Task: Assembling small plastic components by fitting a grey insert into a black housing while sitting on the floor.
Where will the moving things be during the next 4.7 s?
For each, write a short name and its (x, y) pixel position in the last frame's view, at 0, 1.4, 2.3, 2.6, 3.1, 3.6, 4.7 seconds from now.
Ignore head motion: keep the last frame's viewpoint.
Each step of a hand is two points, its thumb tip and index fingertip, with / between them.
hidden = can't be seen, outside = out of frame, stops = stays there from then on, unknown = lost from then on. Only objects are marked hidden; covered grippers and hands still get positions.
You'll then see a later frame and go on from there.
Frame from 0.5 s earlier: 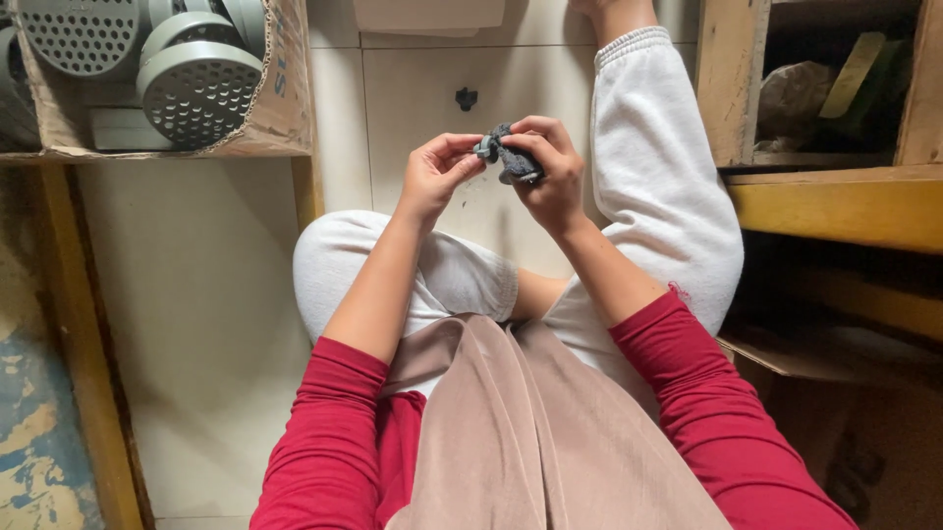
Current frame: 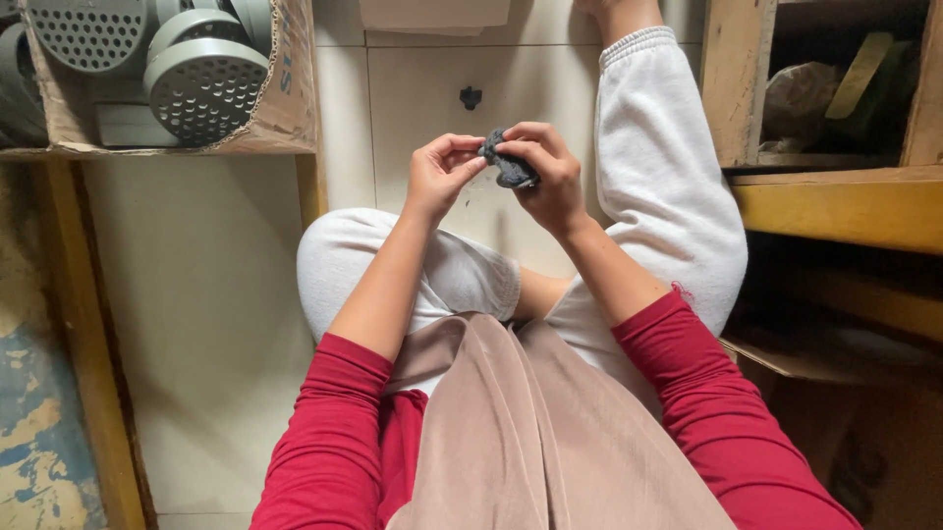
dark grey cloth: (514, 166) (520, 166) (515, 168) (523, 165) (517, 166) (508, 168) (532, 151)
right hand: (506, 160)/(496, 149) (507, 162)/(501, 151) (504, 168)/(496, 158) (513, 160)/(506, 151) (511, 165)/(501, 153) (505, 159)/(496, 148) (520, 144)/(515, 136)

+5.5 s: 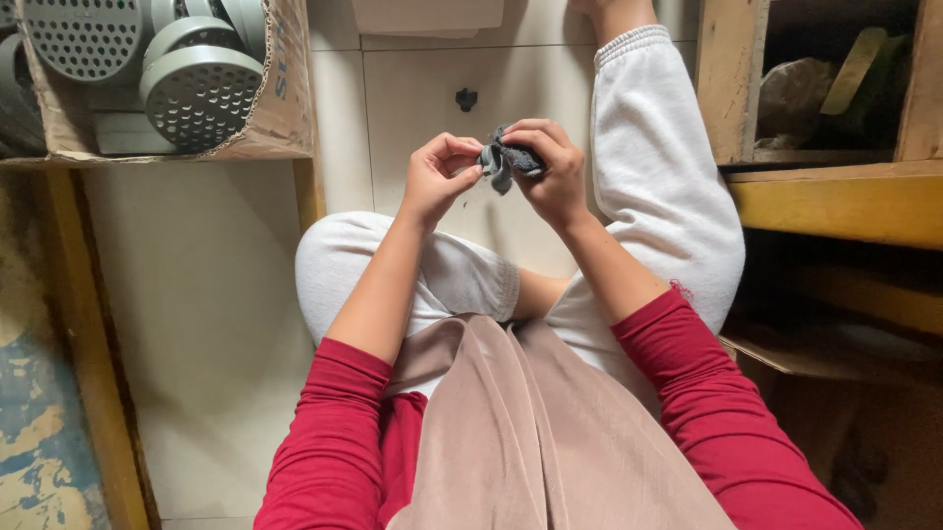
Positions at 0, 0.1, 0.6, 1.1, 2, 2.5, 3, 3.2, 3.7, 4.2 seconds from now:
dark grey cloth: (517, 159) (517, 164) (523, 162) (508, 172) (546, 155) (541, 171) (545, 148) (547, 141) (542, 140) (534, 174)
small grey plastic fitting: (488, 159) (484, 156) (491, 175) (484, 171) (476, 91) outside hidden hidden hidden hidden
small dark plastic fitting: (466, 100) (466, 100) (466, 100) (466, 100) (466, 100) (466, 100) (466, 100) (466, 100) (463, 102) (477, 182)
left hand: (484, 169)/(478, 151) (481, 166)/(475, 149) (489, 183)/(485, 164) (481, 180)/(475, 161) (469, 99)/(464, 89) outside (463, 22)/(466, 6) (470, 121)/(468, 87) (460, 117)/(463, 97) (486, 203)/(475, 166)
right hand: (512, 155)/(502, 142) (506, 160)/(498, 147) (513, 164)/(504, 156) (504, 167)/(495, 150) (547, 138)/(555, 120) (542, 154)/(551, 134) (534, 143)/(546, 125) (534, 145)/(550, 130) (541, 130)/(553, 117) (532, 171)/(540, 148)

